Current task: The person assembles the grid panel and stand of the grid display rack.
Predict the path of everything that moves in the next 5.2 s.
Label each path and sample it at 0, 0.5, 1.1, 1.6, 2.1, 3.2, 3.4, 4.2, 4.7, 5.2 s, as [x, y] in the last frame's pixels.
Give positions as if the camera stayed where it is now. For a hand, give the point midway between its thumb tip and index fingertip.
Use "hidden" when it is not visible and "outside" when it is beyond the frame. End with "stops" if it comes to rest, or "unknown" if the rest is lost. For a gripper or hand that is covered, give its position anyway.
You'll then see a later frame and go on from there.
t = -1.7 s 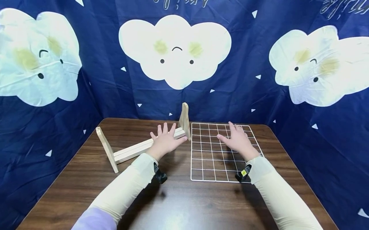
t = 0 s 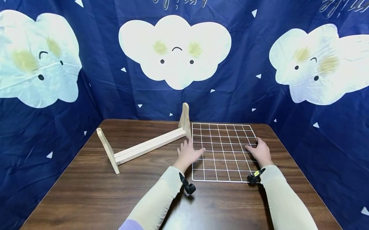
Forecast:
white wire grid panel: [226, 149] [226, 149] [226, 149] [227, 149] [226, 149] [228, 152] [228, 152] [228, 149] [228, 145] [228, 140]
right hand: [248, 142] [250, 145] [250, 146] [249, 147] [249, 147] [250, 149] [250, 149] [253, 144] [253, 138] [255, 130]

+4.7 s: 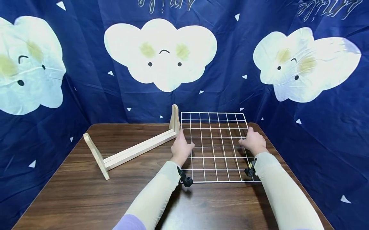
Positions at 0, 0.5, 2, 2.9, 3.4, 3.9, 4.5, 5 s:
white wire grid panel: [217, 145] [217, 140] [216, 134] [214, 131] [212, 129] stops
left hand: [182, 137] [180, 131] [176, 127] [174, 125] [172, 125] [171, 124] stops
right hand: [242, 137] [243, 129] [245, 125] [243, 125] [242, 122] stops

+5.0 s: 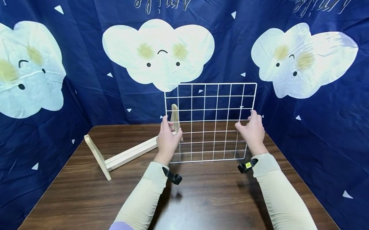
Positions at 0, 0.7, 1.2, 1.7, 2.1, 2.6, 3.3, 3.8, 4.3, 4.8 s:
right hand: [241, 117] [240, 117] [239, 116] [239, 116] [240, 117] [240, 120] [240, 122] [232, 124] [225, 123] [218, 119]

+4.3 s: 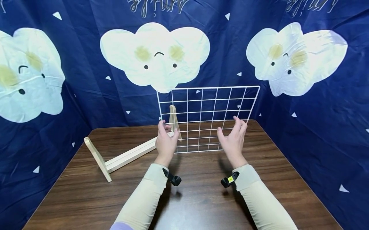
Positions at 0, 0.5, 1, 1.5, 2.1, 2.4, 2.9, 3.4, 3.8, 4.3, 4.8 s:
left hand: [165, 125] [165, 125] [166, 125] [165, 126] [165, 125] [165, 125] [165, 125] [157, 124] [137, 123] [117, 127] [95, 128]
right hand: [222, 122] [215, 118] [215, 115] [213, 112] stops

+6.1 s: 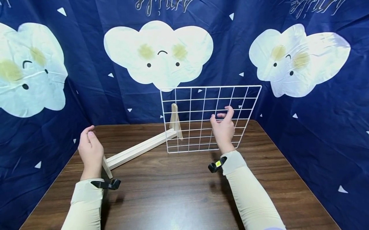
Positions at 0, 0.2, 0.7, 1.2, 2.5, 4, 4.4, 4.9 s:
wooden rack stand: [144, 147] [144, 147] [143, 147] [147, 146] [157, 142] [160, 142] [162, 141] [166, 140]
left hand: [84, 129] [84, 129] [85, 129] [91, 127] [105, 122] [110, 121] [113, 119] [117, 118]

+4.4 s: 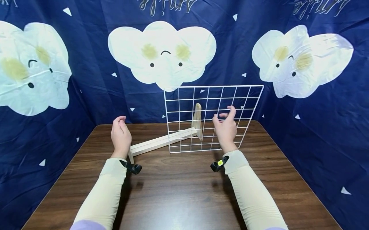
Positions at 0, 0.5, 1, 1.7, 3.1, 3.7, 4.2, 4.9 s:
wooden rack stand: [165, 141] [168, 140] [171, 139] [175, 139] [184, 139] [188, 139] stops
left hand: [116, 118] [120, 117] [124, 116] [131, 114] [142, 112] [145, 111] stops

